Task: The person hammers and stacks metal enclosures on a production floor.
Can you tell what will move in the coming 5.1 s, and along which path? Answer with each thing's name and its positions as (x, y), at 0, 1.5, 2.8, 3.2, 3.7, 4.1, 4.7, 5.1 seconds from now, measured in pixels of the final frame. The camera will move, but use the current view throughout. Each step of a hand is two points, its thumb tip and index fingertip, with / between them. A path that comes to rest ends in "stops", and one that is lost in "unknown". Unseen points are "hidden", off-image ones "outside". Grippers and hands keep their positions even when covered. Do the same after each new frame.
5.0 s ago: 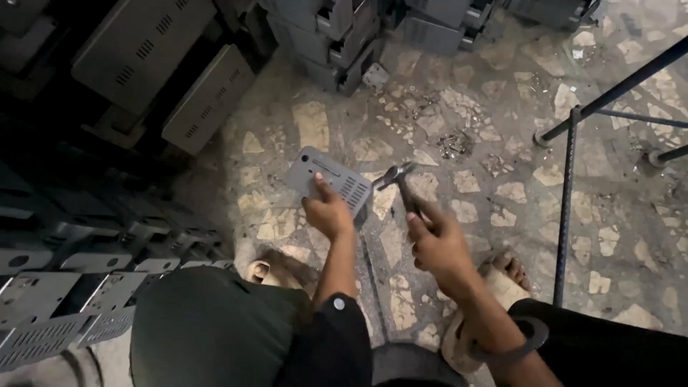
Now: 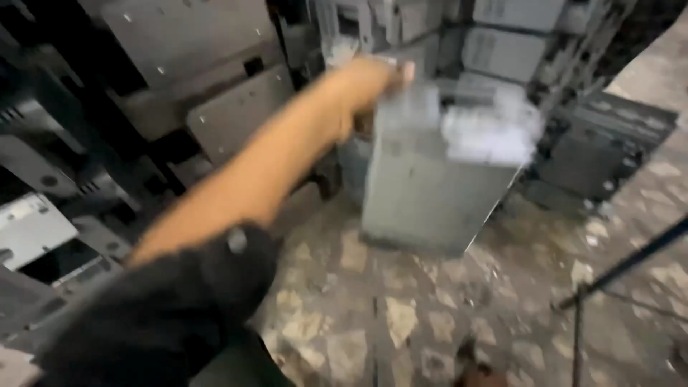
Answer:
hammer with dark handle: (467, 359) (427, 309) (430, 311) (432, 310) (430, 316) (444, 311) (427, 322) (435, 318)
gray vented metal enclosure: (441, 172) (383, 305) (382, 340) (383, 342) (383, 339) (386, 339) (357, 312) (358, 314)
left hand: (412, 69)/(405, 85) (373, 326)/(374, 302) (380, 315)/(366, 327) (381, 315)/(366, 329) (380, 313)/(365, 328) (375, 319)/(367, 332) (354, 304)/(342, 323) (356, 304)/(342, 321)
right hand: (483, 362)/(488, 369) (440, 332)/(435, 325) (443, 329)/(440, 317) (439, 328)/(439, 316) (440, 335)/(439, 325) (443, 331)/(443, 321) (431, 346)/(433, 335) (435, 346)/(434, 331)

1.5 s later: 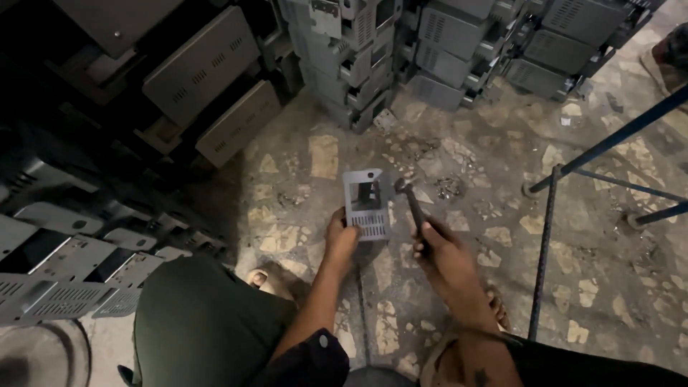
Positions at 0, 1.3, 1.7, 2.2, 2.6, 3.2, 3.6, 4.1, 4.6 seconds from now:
hammer with dark handle: (413, 204) (417, 206) (419, 204) (416, 211) (431, 204) (414, 217) (422, 212) (415, 204) (417, 223)
gray vented metal enclosure: (367, 207) (369, 241) (369, 242) (369, 240) (372, 239) (340, 218) stops
left hand: (357, 229)/(356, 205) (364, 217)/(351, 231) (366, 217)/(351, 233) (364, 216)/(349, 232) (359, 222)/(352, 236) (336, 210)/(326, 230) stops
right hand: (427, 225)/(421, 219) (432, 221)/(427, 211) (427, 221)/(426, 210) (428, 228)/(425, 219) (431, 223)/(430, 214) (419, 239)/(420, 229) (424, 238)/(421, 225) (417, 231)/(417, 219) (419, 245)/(418, 235)

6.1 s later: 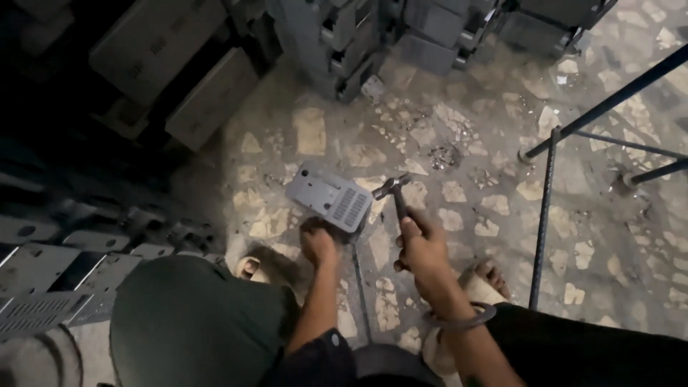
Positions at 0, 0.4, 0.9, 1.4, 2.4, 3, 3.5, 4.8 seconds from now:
hammer with dark handle: (399, 201) (421, 199) (447, 190) (446, 190) (405, 196) (409, 210) (425, 197) (430, 197)
gray vented metal enclosure: (330, 200) (321, 196) (362, 221) (373, 232) (344, 197) stops
left hand: (314, 222)/(318, 220) (351, 205)/(350, 212) (311, 191)/(338, 195) (340, 188)/(360, 208) (342, 197)/(344, 192) (332, 188)/(326, 204) stops
right hand: (406, 222)/(404, 212) (425, 217)/(421, 207) (445, 211)/(450, 203) (435, 217)/(436, 218) (402, 227)/(404, 219) (408, 240)/(419, 221) (419, 229)/(428, 212) (423, 228)/(425, 214)

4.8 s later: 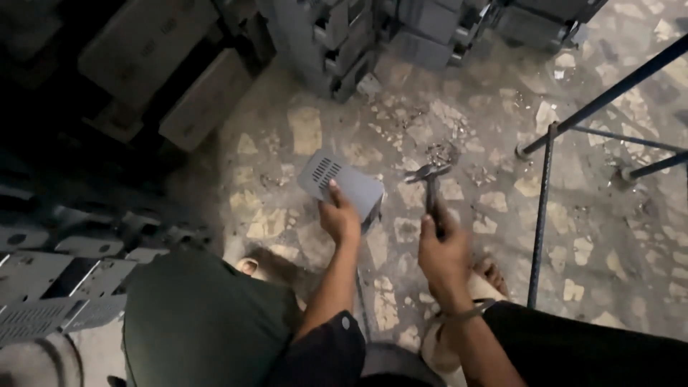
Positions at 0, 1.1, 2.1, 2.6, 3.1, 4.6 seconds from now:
hammer with dark handle: (431, 190) (421, 165) (422, 155) (428, 153) (430, 162) (418, 146)
gray vented metal enclosure: (343, 189) (375, 207) (373, 204) stops
left hand: (333, 183)/(331, 196) (371, 197)/(355, 199) (366, 193)/(353, 203) stops
right hand: (424, 221)/(426, 208) (424, 188)/(427, 173) (424, 167)/(429, 154) (425, 169)/(425, 164) (425, 177)/(424, 171) (418, 172)/(424, 155)

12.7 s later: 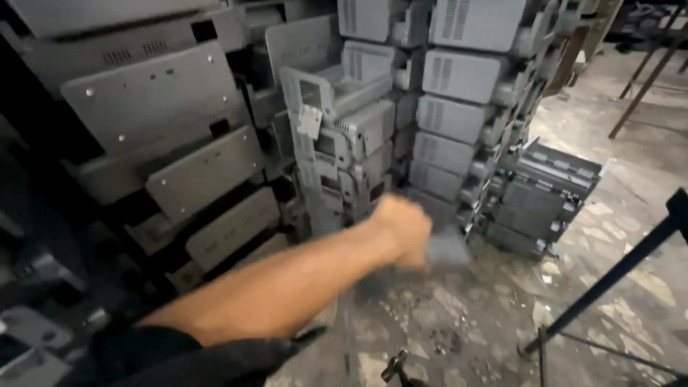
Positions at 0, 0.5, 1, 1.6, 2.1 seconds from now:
hammer with dark handle: hidden outside outside outside (428, 375)
gray vented metal enclosure: (414, 261) outside outside outside outside
left hand: (416, 270)/(403, 233) outside outside/(390, 362) outside/(362, 356) (335, 383)/outside

